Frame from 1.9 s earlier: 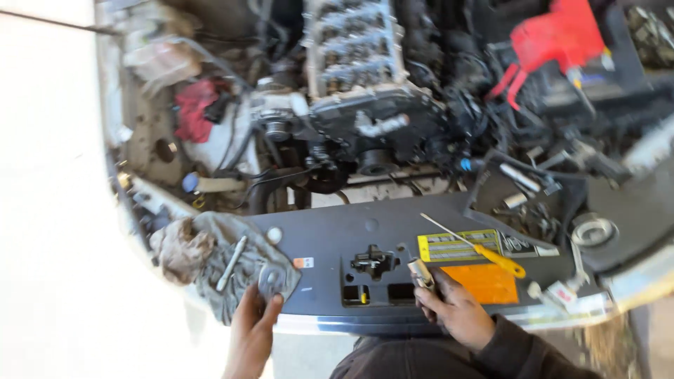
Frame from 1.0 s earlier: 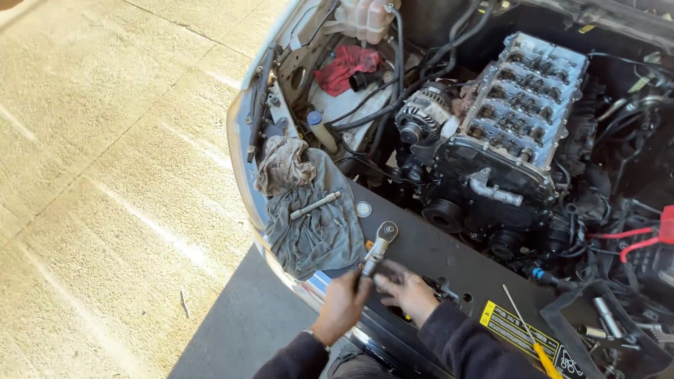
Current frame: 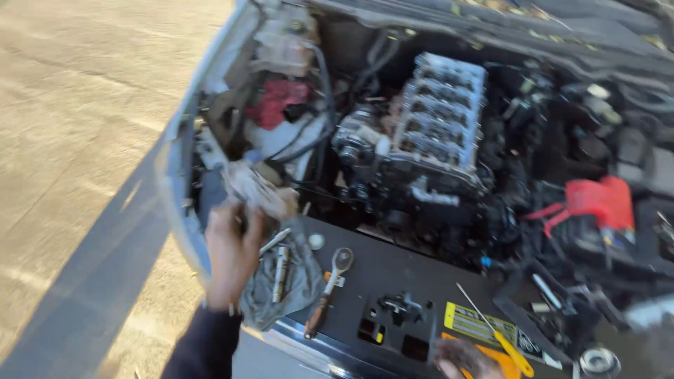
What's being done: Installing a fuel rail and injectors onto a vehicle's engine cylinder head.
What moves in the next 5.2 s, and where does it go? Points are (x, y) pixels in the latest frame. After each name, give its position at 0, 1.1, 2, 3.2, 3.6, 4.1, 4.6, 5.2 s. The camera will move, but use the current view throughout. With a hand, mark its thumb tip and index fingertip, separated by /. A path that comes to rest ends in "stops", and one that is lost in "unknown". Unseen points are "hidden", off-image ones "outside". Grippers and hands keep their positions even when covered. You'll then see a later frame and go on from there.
crumpled stained beige rag: (258, 191) (414, 161) (405, 164) (437, 171) (451, 165) (465, 171) (463, 181) (465, 179)
left hand: (263, 214)/(257, 214) (374, 204)/(360, 216) (381, 203)/(365, 215) (373, 207)/(355, 218) stops

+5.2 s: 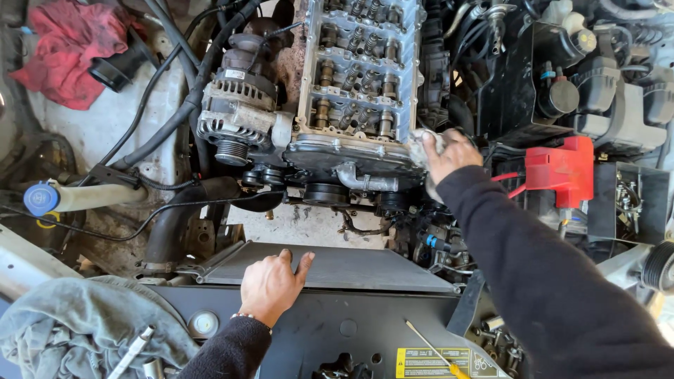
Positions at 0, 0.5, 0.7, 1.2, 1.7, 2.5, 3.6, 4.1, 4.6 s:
crumpled stained beige rag: (428, 156) (414, 156) (422, 160) (434, 161) (430, 171) (455, 154) (493, 148) outside outside
left hand: (309, 255)/(282, 267) (309, 253)/(284, 270) (308, 253)/(283, 269) (306, 255)/(281, 272) (309, 255)/(283, 268) (308, 252)/(284, 269) (313, 253)/(288, 269) (332, 257)/(299, 264) outside
right hand: (424, 140)/(436, 143) (407, 153)/(414, 143) (417, 158)/(424, 146) (437, 153)/(447, 150) (431, 163)/(439, 159) (453, 137)/(467, 139) (447, 173)/(445, 163) (409, 368)/(419, 324) (462, 337)/(458, 323)

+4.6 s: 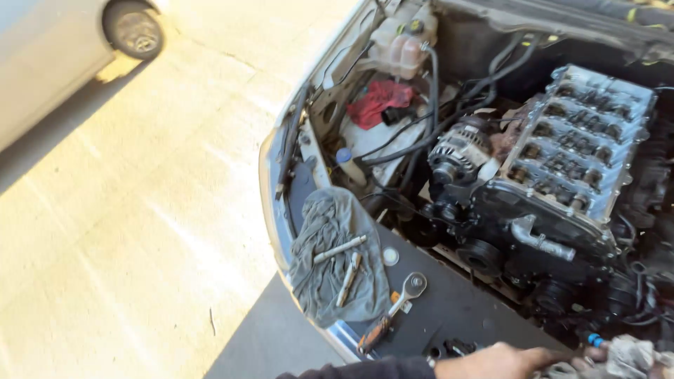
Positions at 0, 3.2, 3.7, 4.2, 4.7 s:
crumpled stained beige rag: (616, 361) (280, 201) stops
left hand: (537, 375)/(552, 357) (337, 315)/(336, 301) (328, 295)/(323, 280) (327, 291)/(328, 273) (329, 283)/(328, 271)
right hand: (596, 364)/(595, 348) outside (388, 356)/(399, 330) (341, 293)/(349, 278) (351, 279)/(349, 281)

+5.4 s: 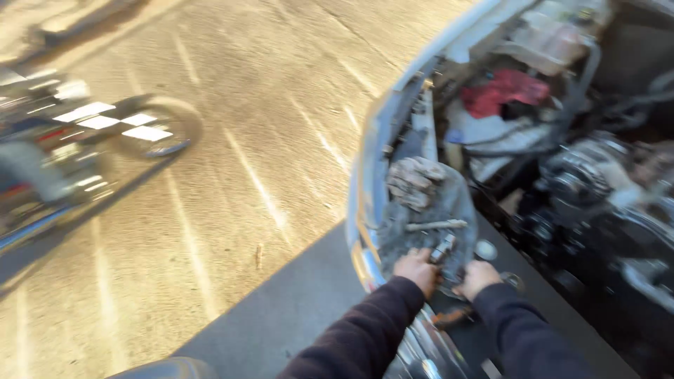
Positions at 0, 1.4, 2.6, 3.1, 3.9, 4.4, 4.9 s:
black fuel rail with metal ports: (398, 121) (398, 121) (388, 103) (392, 100) (485, 170) (630, 306) outside
left hand: (441, 278)/(434, 272) (414, 234)/(411, 233) (381, 143)/(361, 140) (376, 140)/(363, 138) (420, 190)/(418, 180) (531, 263)/(531, 253) outside
right hand: (455, 292)/(467, 279) outside/(575, 375) unknown

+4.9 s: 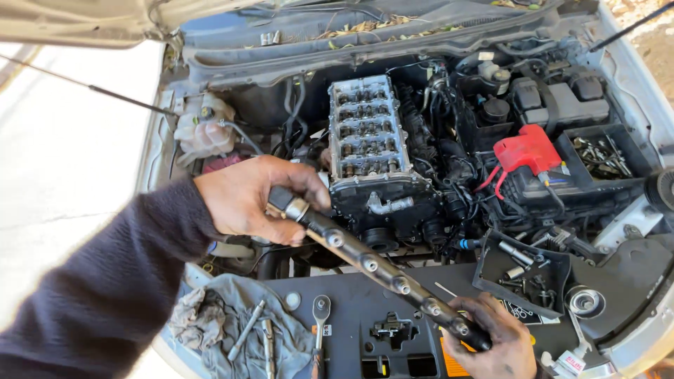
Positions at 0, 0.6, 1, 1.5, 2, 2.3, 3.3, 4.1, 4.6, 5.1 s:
black fuel rail with metal ports: (377, 267) (402, 227) (399, 179) (394, 127) (416, 141) (418, 106) (404, 93) (404, 103) stops
left hand: (294, 237)/(321, 210) (370, 190)/(367, 173) (387, 167)/(379, 156) (381, 121)/(377, 120) (396, 116)/(391, 110) (384, 131)/(383, 128) (406, 90)/(391, 75) (404, 87)/(397, 77) (406, 86)/(400, 78) (408, 86)/(399, 73)
right hand: (451, 332)/(454, 305) (439, 321)/(450, 296) (429, 261)/(436, 249) (423, 190)/(426, 179) (434, 208)/(434, 210) (428, 160)/(431, 160) (406, 119)/(416, 113) (412, 118)/(411, 112) stops

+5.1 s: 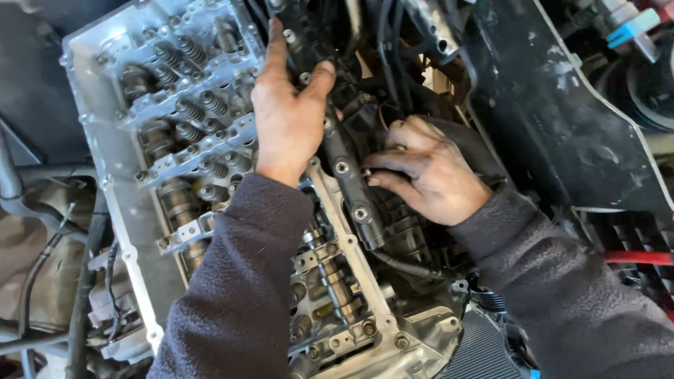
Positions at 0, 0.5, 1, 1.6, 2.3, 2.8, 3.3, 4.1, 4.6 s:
black fuel rail with metal ports: (329, 132) (332, 132) (336, 134) (343, 142) (392, 122) (454, 96) (467, 105) (368, 147) (343, 147)
left hand: (322, 72)/(272, 23) (325, 73)/(278, 25) (322, 74)/(272, 27) (317, 77)/(307, 84) (319, 99)/(313, 107) (323, 168)/(319, 168) (317, 180)/(314, 179) (328, 84)/(318, 95) (324, 86)/(277, 46)
right hand: (373, 181)/(371, 165) (372, 183)/(372, 163) (375, 183)/(371, 165) (388, 182)/(379, 166) (416, 152)/(417, 136) (441, 121)/(442, 121) (445, 139)/(455, 135) (401, 185)/(394, 169) (375, 193)/(380, 178)

